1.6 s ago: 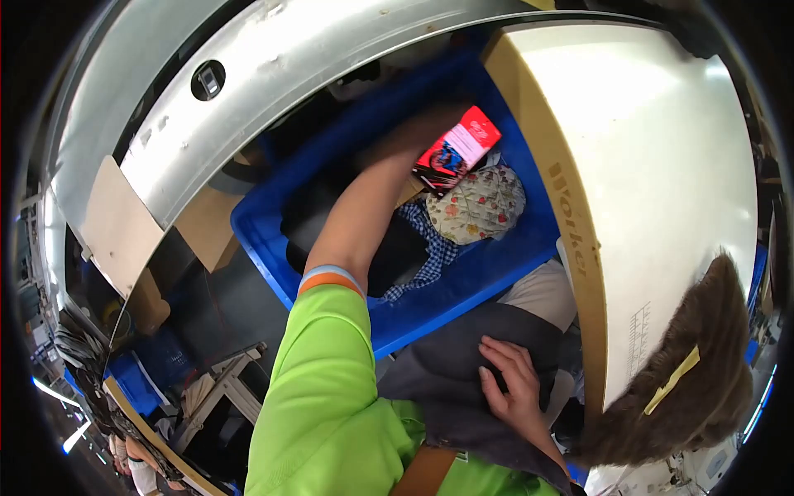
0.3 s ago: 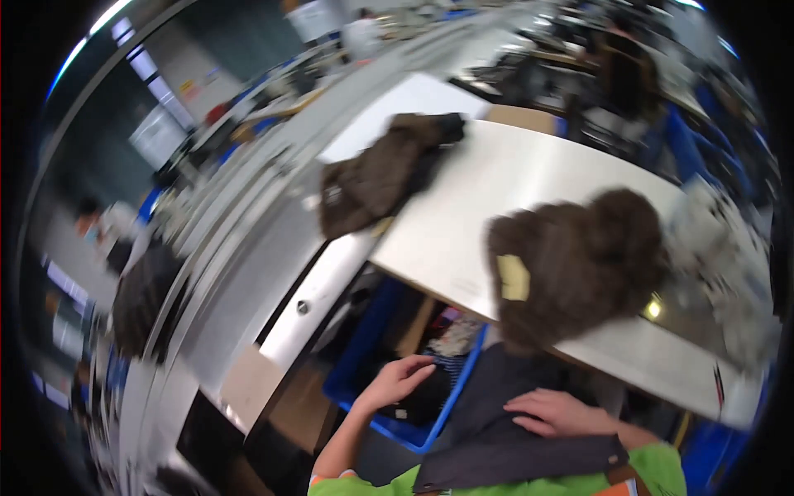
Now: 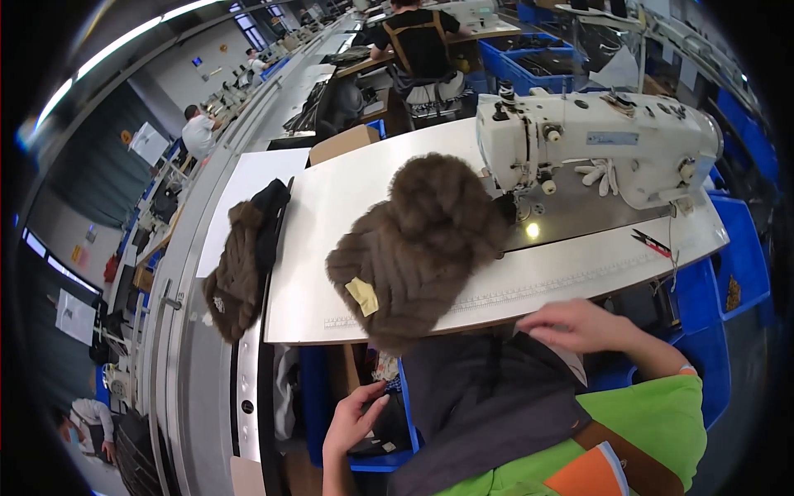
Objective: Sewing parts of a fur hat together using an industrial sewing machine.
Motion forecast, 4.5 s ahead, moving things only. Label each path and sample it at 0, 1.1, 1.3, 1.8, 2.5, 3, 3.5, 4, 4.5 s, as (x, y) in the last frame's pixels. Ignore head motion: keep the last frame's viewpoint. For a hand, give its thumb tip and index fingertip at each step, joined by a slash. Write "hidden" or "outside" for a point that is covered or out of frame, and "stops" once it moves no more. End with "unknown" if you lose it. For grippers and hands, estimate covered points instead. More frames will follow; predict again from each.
brown fur hat with black lining and yellow tag: (416, 248) (415, 290) (420, 294) (412, 292) (401, 262) (399, 265) (390, 250) (402, 271) (407, 290)
left hand: (387, 400)/(384, 386) (464, 201)/(472, 193) (461, 206)/(469, 202) (477, 226)/(476, 217) (486, 240)/(488, 234) (490, 234)/(491, 222) (470, 242)/(473, 220) (479, 222)/(485, 215) (481, 253)/(476, 231)
right hand: (539, 339)/(524, 324) (514, 261)/(498, 237) (506, 279)/(494, 236) (503, 303)/(489, 247) (529, 259)/(515, 243) (514, 247)/(502, 238) (510, 250)/(498, 240) (487, 250)/(476, 244) (498, 243)/(497, 256)

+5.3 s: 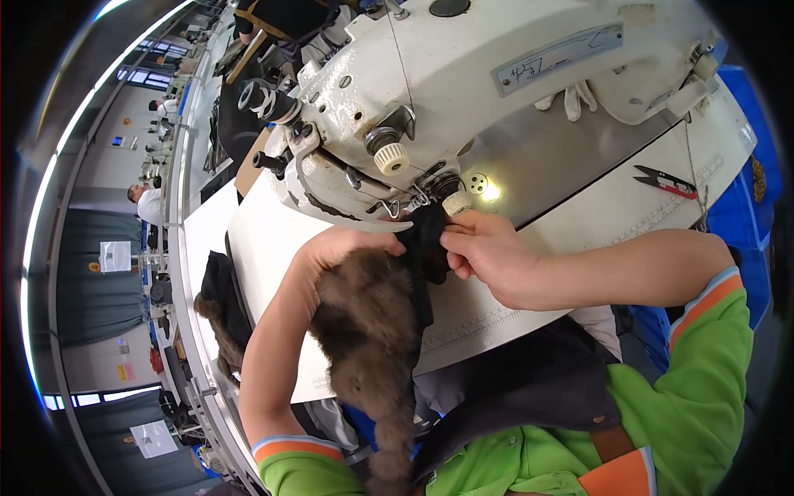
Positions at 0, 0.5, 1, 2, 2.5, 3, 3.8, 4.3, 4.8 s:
brown fur hat with black lining and yellow tag: (372, 325) (370, 324) (391, 342) (377, 336) (376, 333) (342, 309) (367, 307) (382, 323) (369, 328)
left hand: (393, 249)/(406, 223) (399, 237)/(406, 243) (416, 260)/(416, 224) (413, 231)/(420, 203) (425, 236)/(425, 215) (423, 230)/(409, 220) (410, 211)/(410, 183) (432, 217)/(431, 205) (420, 247)/(415, 230)
right hand: (440, 237)/(432, 235) (441, 231)/(434, 238) (446, 237)/(452, 241) (423, 236)/(437, 244) (425, 249)/(443, 253) (417, 241)/(428, 251) (415, 233)/(443, 251) (424, 248)/(443, 254) (442, 247)/(446, 261)

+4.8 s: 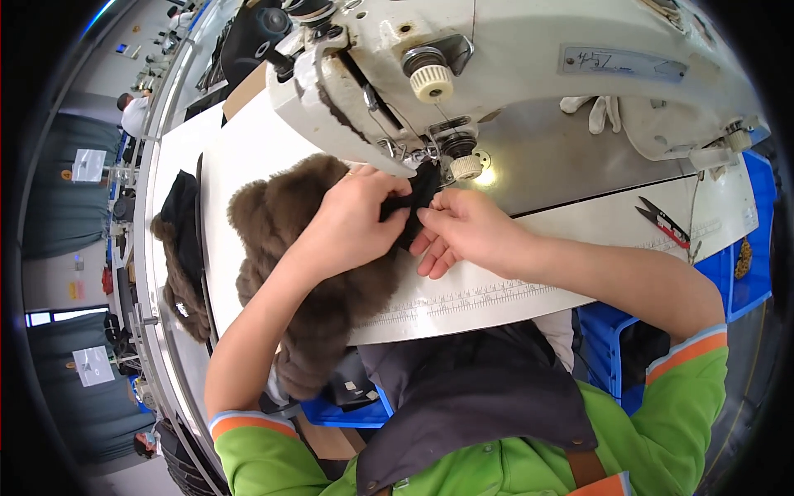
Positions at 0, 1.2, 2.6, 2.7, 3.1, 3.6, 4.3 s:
brown fur hat with black lining and yellow tag: (325, 283) (335, 292) (294, 253) (302, 244) (314, 249) (323, 251) (312, 245)
left hand: (400, 209)/(399, 190) (400, 228)/(392, 201) (409, 204)/(419, 188) (415, 211)/(430, 195) (446, 234)/(446, 204) (452, 238)/(452, 204) (446, 227)/(442, 203)
right hand: (424, 215)/(423, 231) (416, 278)/(410, 220) (406, 249)/(396, 228) (420, 272)/(409, 246) (486, 203)/(461, 185) (486, 202)/(462, 186) (492, 202)/(493, 199)

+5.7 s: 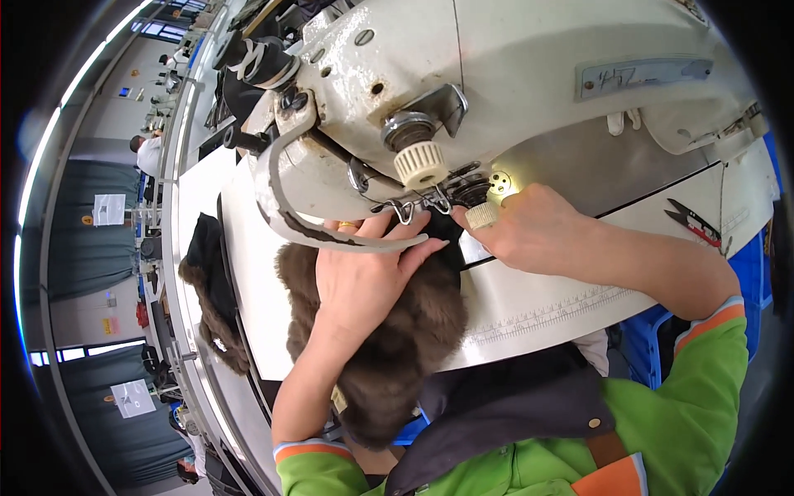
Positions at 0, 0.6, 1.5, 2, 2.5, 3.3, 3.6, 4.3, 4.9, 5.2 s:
brown fur hat with black lining and yellow tag: (391, 329) (386, 336) (342, 313) (349, 308) (375, 329) (374, 323) (342, 310) (362, 317) (355, 317) (351, 316)
left hand: (429, 244)/(407, 227) (443, 232)/(439, 223) (432, 236)/(437, 225) (441, 240)/(450, 225) (429, 231)/(434, 222) (410, 231)/(414, 234) (418, 241)/(431, 238) (444, 240)/(446, 226) (432, 226)/(427, 211) (443, 227)/(436, 212)
right hand: (502, 233)/(468, 208) (499, 237)/(491, 230) (499, 244)/(475, 228) (504, 243)/(474, 227) (502, 240)/(474, 215) (489, 243)/(464, 214) (496, 244)/(467, 214) (506, 237)/(475, 211) (495, 254)/(485, 239) (497, 228)/(496, 220)

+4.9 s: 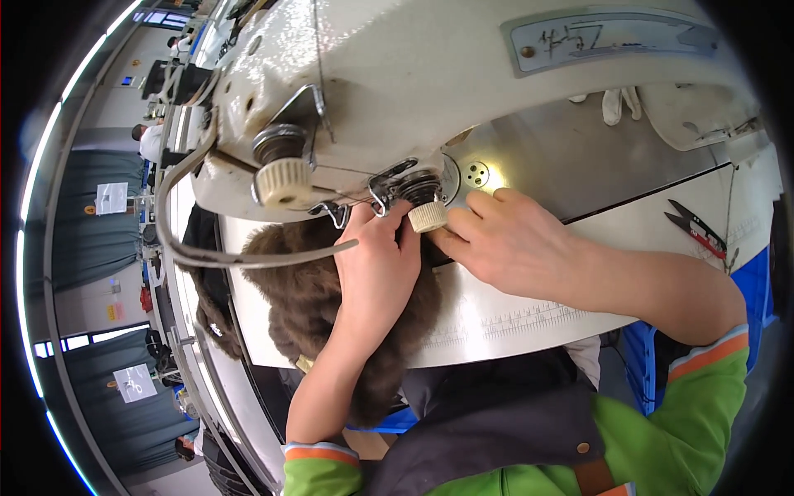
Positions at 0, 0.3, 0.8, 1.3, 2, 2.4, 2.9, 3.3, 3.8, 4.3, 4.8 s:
brown fur hat with black lining and yellow tag: (329, 310) (327, 308) (355, 304) (348, 309) (352, 303) (318, 285) (322, 286) (320, 303) (361, 310) (350, 305) (355, 309)
left hand: (411, 219)/(407, 203) (422, 220)/(416, 204) (413, 197)/(398, 191) (412, 192)/(411, 176) (413, 192)/(412, 171) (425, 220)/(427, 202) (427, 224)/(429, 209) (408, 219)/(407, 203) (411, 201)/(405, 206) (416, 200)/(397, 211) (422, 208)/(409, 216)
right hand: (476, 250)/(466, 234) (479, 223)/(478, 214) (447, 199)/(436, 204) (425, 198)/(433, 203) (430, 191)/(436, 197) (433, 194)/(446, 208) (504, 198)/(492, 183) (492, 219)/(458, 196) (487, 226)/(455, 201) (482, 223)/(449, 200) (486, 227)/(454, 195)

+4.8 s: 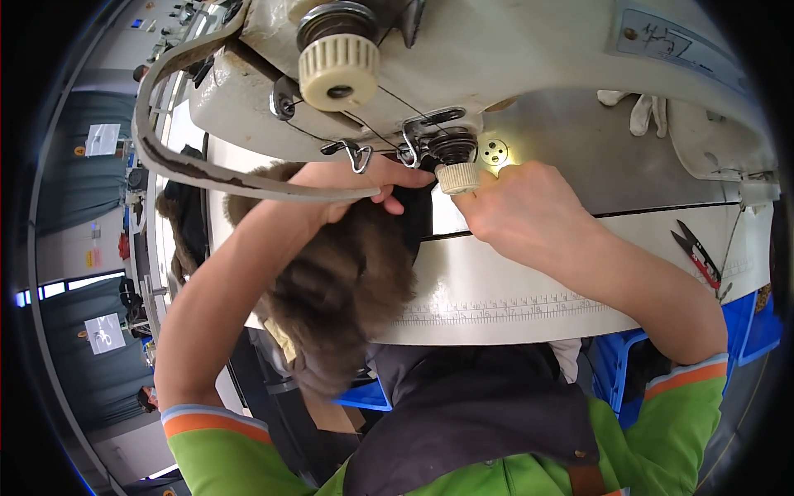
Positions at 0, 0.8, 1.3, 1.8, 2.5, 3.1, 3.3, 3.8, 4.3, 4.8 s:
brown fur hat with black lining and yellow tag: (341, 273) (352, 286) (351, 283) (353, 283) (354, 284) (350, 285) (347, 289) (353, 284) (343, 284) (318, 271)
left hand: (429, 176)/(413, 183) (425, 168)/(415, 178) (430, 172)/(422, 173) (428, 176)/(417, 174) (429, 166)/(411, 169) (418, 167)/(408, 160) (418, 170)/(412, 169) (422, 170)/(417, 165) (435, 175)/(419, 179) (428, 195)/(430, 184)

